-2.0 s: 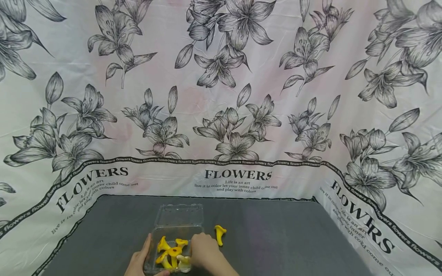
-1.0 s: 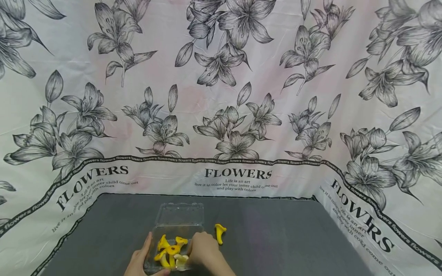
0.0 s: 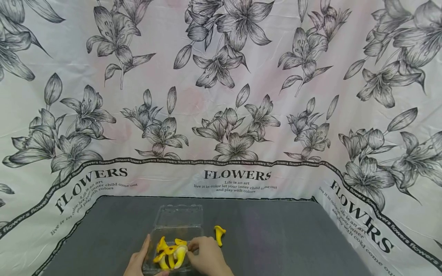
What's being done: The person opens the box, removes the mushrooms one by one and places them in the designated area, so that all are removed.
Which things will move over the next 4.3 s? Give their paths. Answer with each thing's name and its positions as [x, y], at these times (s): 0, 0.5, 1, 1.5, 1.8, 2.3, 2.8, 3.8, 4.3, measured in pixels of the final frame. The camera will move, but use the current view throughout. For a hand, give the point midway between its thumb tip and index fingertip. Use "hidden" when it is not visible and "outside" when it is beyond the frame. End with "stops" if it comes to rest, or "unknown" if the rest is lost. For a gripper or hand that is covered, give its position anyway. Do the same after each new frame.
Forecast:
yellow chanterelle mushroom: [180, 255] [184, 249] [195, 241] [210, 231] [222, 224] [238, 221] [238, 228] [233, 234] [234, 234]
right hand: [190, 252] [194, 242] [205, 234] [218, 226] [230, 220] [245, 218] [245, 224] [242, 227] [243, 228]

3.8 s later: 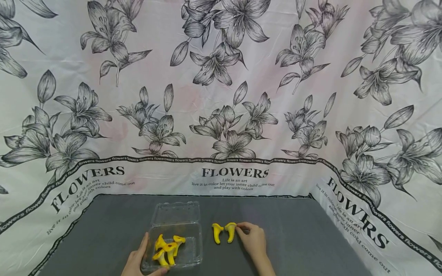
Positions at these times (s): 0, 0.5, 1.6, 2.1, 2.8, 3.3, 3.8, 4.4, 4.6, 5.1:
right hand: [239, 225] [241, 225] [243, 216] [230, 215] [195, 225] [178, 227] [173, 237] [178, 237] stops

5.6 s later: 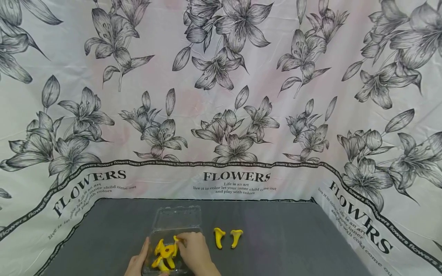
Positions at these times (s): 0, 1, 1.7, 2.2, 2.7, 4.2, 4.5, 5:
yellow chanterelle mushroom: [175, 245] [185, 242] [211, 230] [231, 226] [252, 232] [247, 238] stops
right hand: [180, 240] [190, 234] [217, 224] [237, 220] [256, 226] [251, 232] stops

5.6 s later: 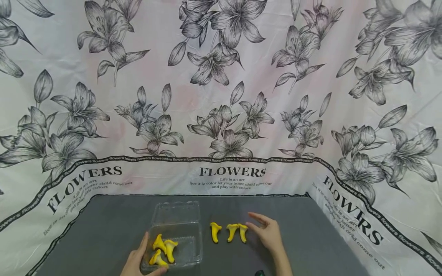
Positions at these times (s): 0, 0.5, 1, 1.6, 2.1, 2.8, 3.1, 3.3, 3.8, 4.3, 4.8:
right hand: [250, 217] [238, 216] [216, 218] [193, 221] [177, 227] [169, 235] [169, 238] [168, 242] [164, 249] [165, 252] [162, 255]

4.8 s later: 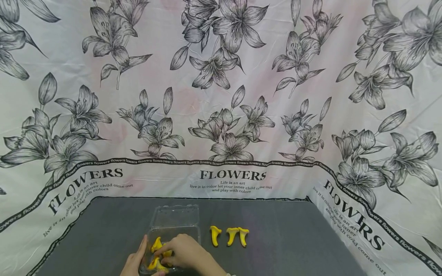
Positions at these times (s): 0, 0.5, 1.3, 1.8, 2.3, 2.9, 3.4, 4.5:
yellow chanterelle mushroom: [157, 264] [157, 264] [158, 257] [168, 247] [194, 234] [218, 240] [219, 250] [217, 260]
right hand: [162, 258] [160, 259] [165, 249] [175, 239] [202, 229] [225, 233] [226, 243] [223, 252]

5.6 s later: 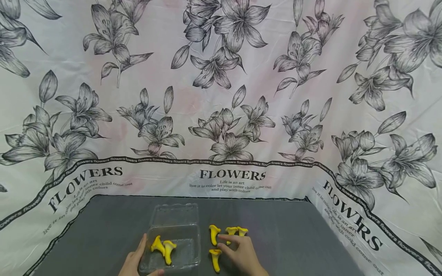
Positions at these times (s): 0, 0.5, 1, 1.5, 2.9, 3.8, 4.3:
right hand: [220, 239] [210, 231] [189, 229] [176, 232] [169, 244] [171, 243] [172, 238]

